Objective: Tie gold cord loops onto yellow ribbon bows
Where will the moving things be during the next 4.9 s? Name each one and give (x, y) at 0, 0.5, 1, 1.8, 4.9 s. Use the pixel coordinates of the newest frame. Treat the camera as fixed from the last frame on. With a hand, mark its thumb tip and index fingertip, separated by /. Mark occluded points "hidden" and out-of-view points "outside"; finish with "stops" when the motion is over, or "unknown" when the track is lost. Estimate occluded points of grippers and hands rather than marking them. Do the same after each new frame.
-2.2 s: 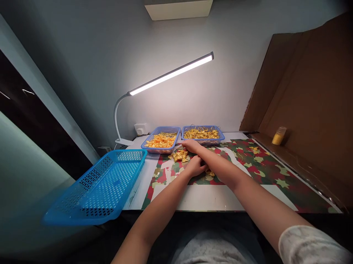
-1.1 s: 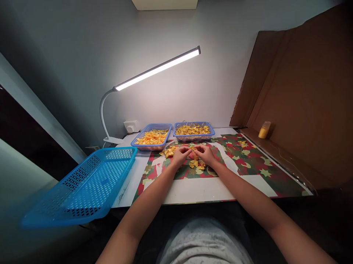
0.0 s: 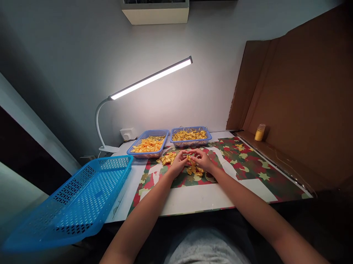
right hand: (191, 156)/(189, 154) (191, 156)/(191, 159) (191, 158)/(192, 159) (192, 159)/(193, 162) (184, 161)/(180, 163)

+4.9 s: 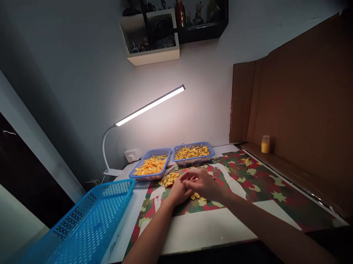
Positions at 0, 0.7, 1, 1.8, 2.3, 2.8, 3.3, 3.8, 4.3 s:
yellow ribbon bow: hidden (194, 178) (194, 179) (193, 181) (194, 183) (195, 188) (195, 189) (189, 181) hidden
right hand: (184, 184)/(181, 187) (195, 180)/(194, 177) (194, 182)/(194, 179) (197, 182)/(196, 182) (197, 183)/(197, 184) (196, 183)/(199, 187) (195, 183)/(199, 187) (197, 179)/(197, 181) (208, 192)/(210, 191)

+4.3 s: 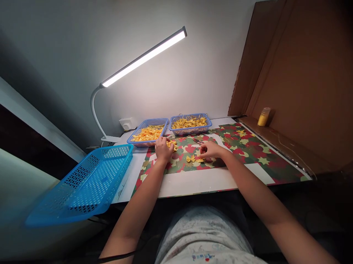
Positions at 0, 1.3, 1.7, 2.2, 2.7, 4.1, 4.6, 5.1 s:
yellow ribbon bow: (199, 160) (201, 157) (192, 147) (193, 149) (193, 151) (191, 154) (191, 153) hidden
left hand: (171, 144)/(170, 143) (201, 163)/(200, 163) (190, 146)/(189, 149) (191, 151)/(191, 150) (192, 153)/(190, 154) (191, 149)/(186, 153) (192, 148)/(186, 153) (169, 141)/(167, 141)
right hand: (201, 157)/(203, 156) (203, 159)/(205, 158) (193, 150)/(194, 147) (192, 150)/(195, 150) (194, 150)/(193, 149) (191, 148)/(193, 152) (191, 148)/(193, 152) (192, 160)/(192, 157)

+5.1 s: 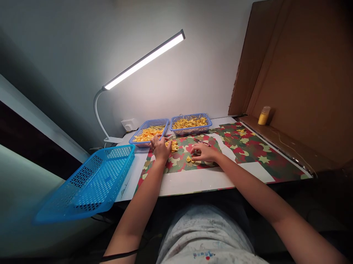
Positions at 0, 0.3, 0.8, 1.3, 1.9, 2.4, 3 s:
yellow ribbon bow: (190, 159) (189, 160) (191, 152) (189, 150) (191, 154) stops
left hand: (170, 141)/(168, 141) (180, 149)/(182, 143) (190, 152)/(189, 153) (189, 150)/(189, 148) (189, 155)/(188, 157) (190, 154)/(188, 155) (193, 152)/(190, 156)
right hand: (192, 159)/(192, 156) (192, 159)/(195, 160) (192, 149)/(193, 151) (192, 150)/(191, 150) (195, 154)/(193, 156) (194, 154)/(195, 155) (194, 151)/(197, 152)

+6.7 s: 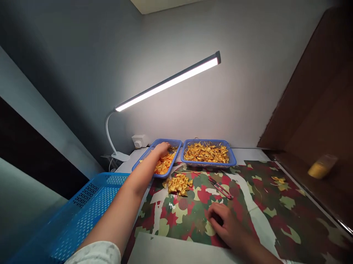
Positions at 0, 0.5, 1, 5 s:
bunch of gold cords: (173, 150) (173, 150) (173, 150) (170, 139)
left hand: (167, 152)/(172, 148) (170, 147)/(171, 148) (171, 147)/(172, 149) (168, 143)/(168, 145)

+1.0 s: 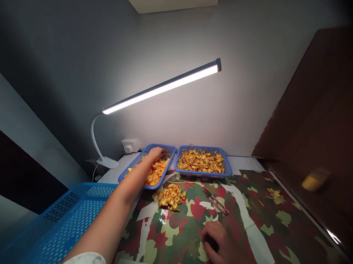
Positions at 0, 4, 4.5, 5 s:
bunch of gold cords: (166, 155) (163, 146) (161, 142) (182, 149)
left hand: (164, 154)/(165, 155) (161, 149)/(161, 151) (160, 146)/(161, 149) (177, 151)/(173, 153)

